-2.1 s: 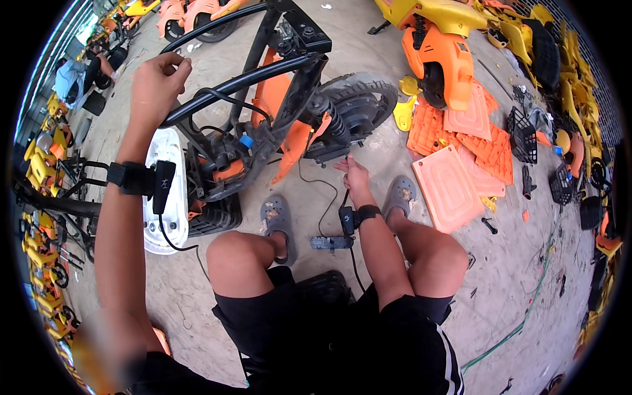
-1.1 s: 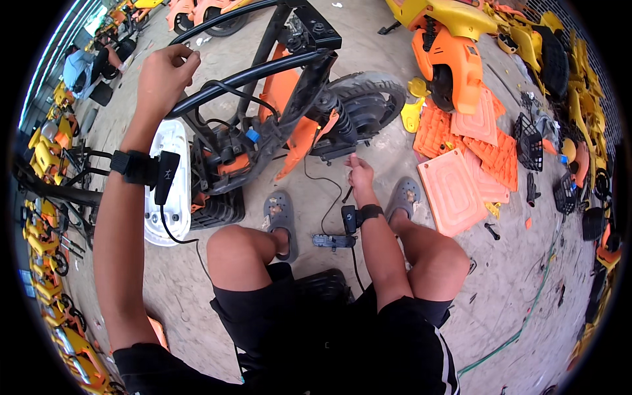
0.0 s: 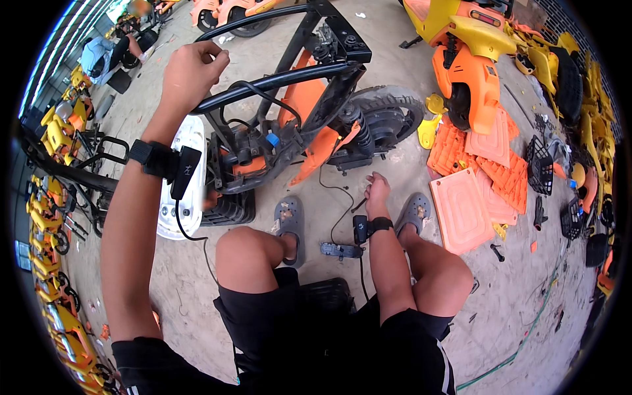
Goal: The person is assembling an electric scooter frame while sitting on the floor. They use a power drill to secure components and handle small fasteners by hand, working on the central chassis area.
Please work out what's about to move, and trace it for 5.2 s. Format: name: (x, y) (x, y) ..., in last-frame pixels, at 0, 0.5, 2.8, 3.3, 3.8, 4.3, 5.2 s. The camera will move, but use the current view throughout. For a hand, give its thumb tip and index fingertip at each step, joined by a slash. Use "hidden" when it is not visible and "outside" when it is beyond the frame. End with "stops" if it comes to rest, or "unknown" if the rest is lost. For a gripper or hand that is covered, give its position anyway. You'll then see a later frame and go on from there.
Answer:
black metal wrench: (361, 203) hidden (361, 226) (349, 220) (352, 212) (381, 185) (380, 158)
small dark bolt: hidden hidden hidden (344, 175) (337, 165) (358, 184) (343, 164)
left hand: (227, 53)/(222, 61) (227, 58)/(222, 65) (360, 174)/(361, 144) (347, 185)/(347, 160) (342, 172)/(341, 156) (361, 190)/(363, 176) (346, 178)/(347, 148)
right hand: (374, 173)/(372, 172) (358, 197)/(360, 197) (362, 165)/(362, 177) (350, 169)/(339, 175) (391, 141)/(361, 147) (423, 134)/(388, 127) (372, 169)/(369, 150)

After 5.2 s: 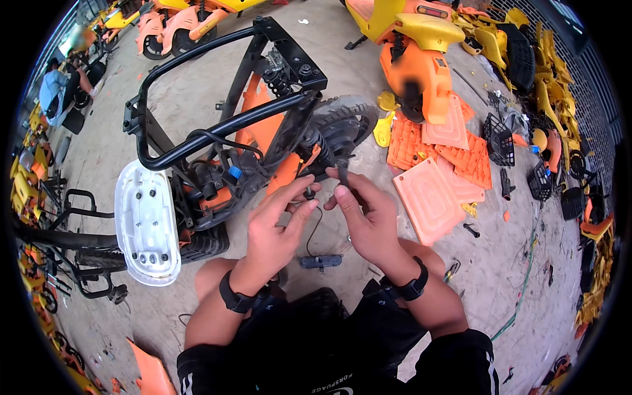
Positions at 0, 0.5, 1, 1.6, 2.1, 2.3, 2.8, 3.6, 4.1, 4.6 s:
black metal wrench: (344, 180) (335, 197) (327, 200) (326, 205) (322, 209) (323, 208) (320, 205) (328, 203) (322, 209) (324, 238)
small dark bolt: (309, 193) (306, 192) (304, 189) (303, 191) (301, 196) (302, 196) (306, 197) (315, 200) (316, 204) (323, 218)
left hand: (315, 205)/(310, 176) (308, 203)/(300, 181) (300, 199)/(304, 178) (308, 206)/(305, 173) (308, 205)/(303, 178) (311, 207)/(299, 179) (315, 211)/(305, 185) (324, 211)/(319, 185) (324, 214)/(316, 192) (330, 228)/(322, 209)
right hand: (337, 192)/(331, 173) (333, 205)/(328, 180) (328, 212)/(323, 186) (322, 210)/(314, 187) (320, 216)/(311, 192) (322, 213)/(313, 190) (323, 211)/(316, 193) (330, 210)/(330, 196) (328, 219)/(325, 202) (359, 186)/(351, 174)

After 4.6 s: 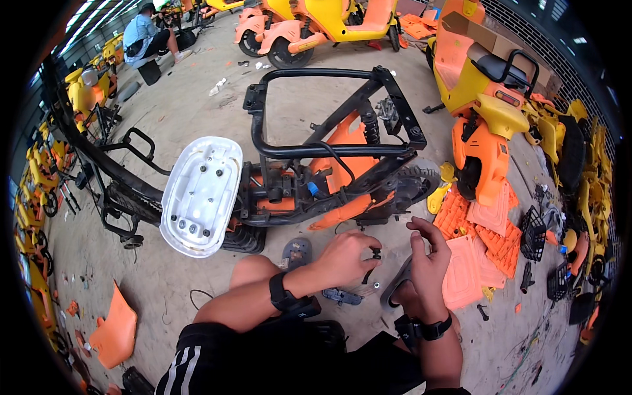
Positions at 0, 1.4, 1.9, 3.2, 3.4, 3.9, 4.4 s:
black metal wrench: (370, 270) (368, 271) (367, 258) (389, 245) (391, 249) (398, 248) (394, 253)
small dark bolt: (376, 253) (371, 256) (376, 245) (368, 221) (369, 225) (375, 224) (374, 227)
left hand: (379, 262)/(377, 245) (374, 263)/(372, 249) (381, 253)/(375, 238) (376, 227)/(372, 219) (375, 232)/(369, 220) (382, 233)/(374, 221) (382, 235)/(374, 218)
right hand: (416, 235)/(413, 223) (405, 243)/(403, 234) (395, 248)/(392, 237) (384, 248)/(384, 233) (384, 248)/(385, 234) (388, 247)/(387, 230) (386, 251)/(385, 236)

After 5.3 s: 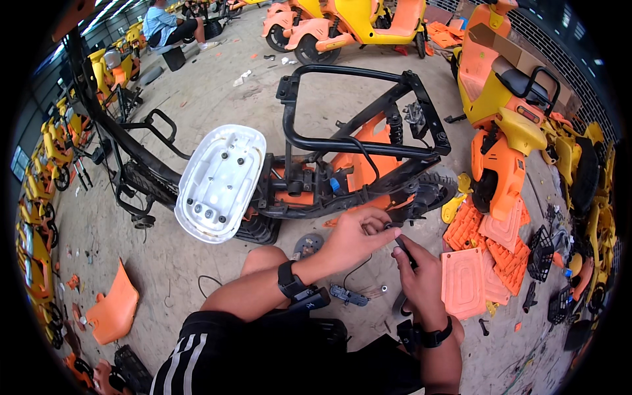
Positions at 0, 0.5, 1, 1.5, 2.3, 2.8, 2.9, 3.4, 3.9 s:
left hand: (396, 232)/(389, 222) (397, 235)/(392, 226) (397, 234)/(394, 223) (396, 235)/(394, 222) (399, 240)/(395, 229) (395, 236)/(392, 230) (400, 239)/(396, 233) stops

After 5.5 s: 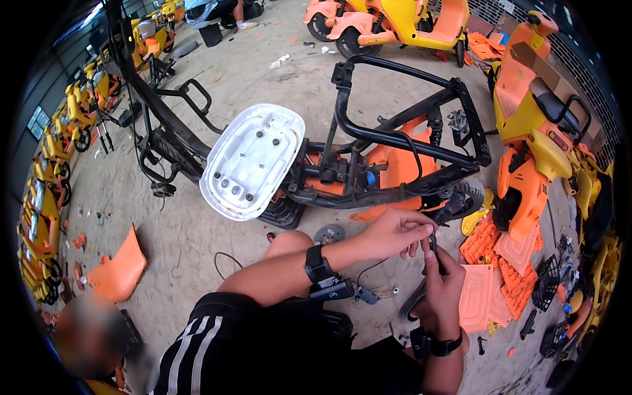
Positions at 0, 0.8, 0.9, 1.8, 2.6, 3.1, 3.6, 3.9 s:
black metal wrench: (436, 252) (437, 254) (434, 252) hidden (400, 252) (402, 245) stops
left hand: (430, 230)/(437, 231) (431, 222)/(438, 229) (430, 223)/(439, 225) (427, 244)/(429, 239) (434, 295)/(434, 293) (434, 298)/(432, 296) (427, 306)/(431, 303) (429, 301)/(430, 299)
right hand: (429, 252)/(427, 245) (431, 256)/(427, 246) (431, 255)/(425, 246) (402, 245)/(398, 246) (408, 239)/(408, 236) (407, 239)/(409, 237) (405, 241)/(404, 240) (404, 240)/(401, 238)

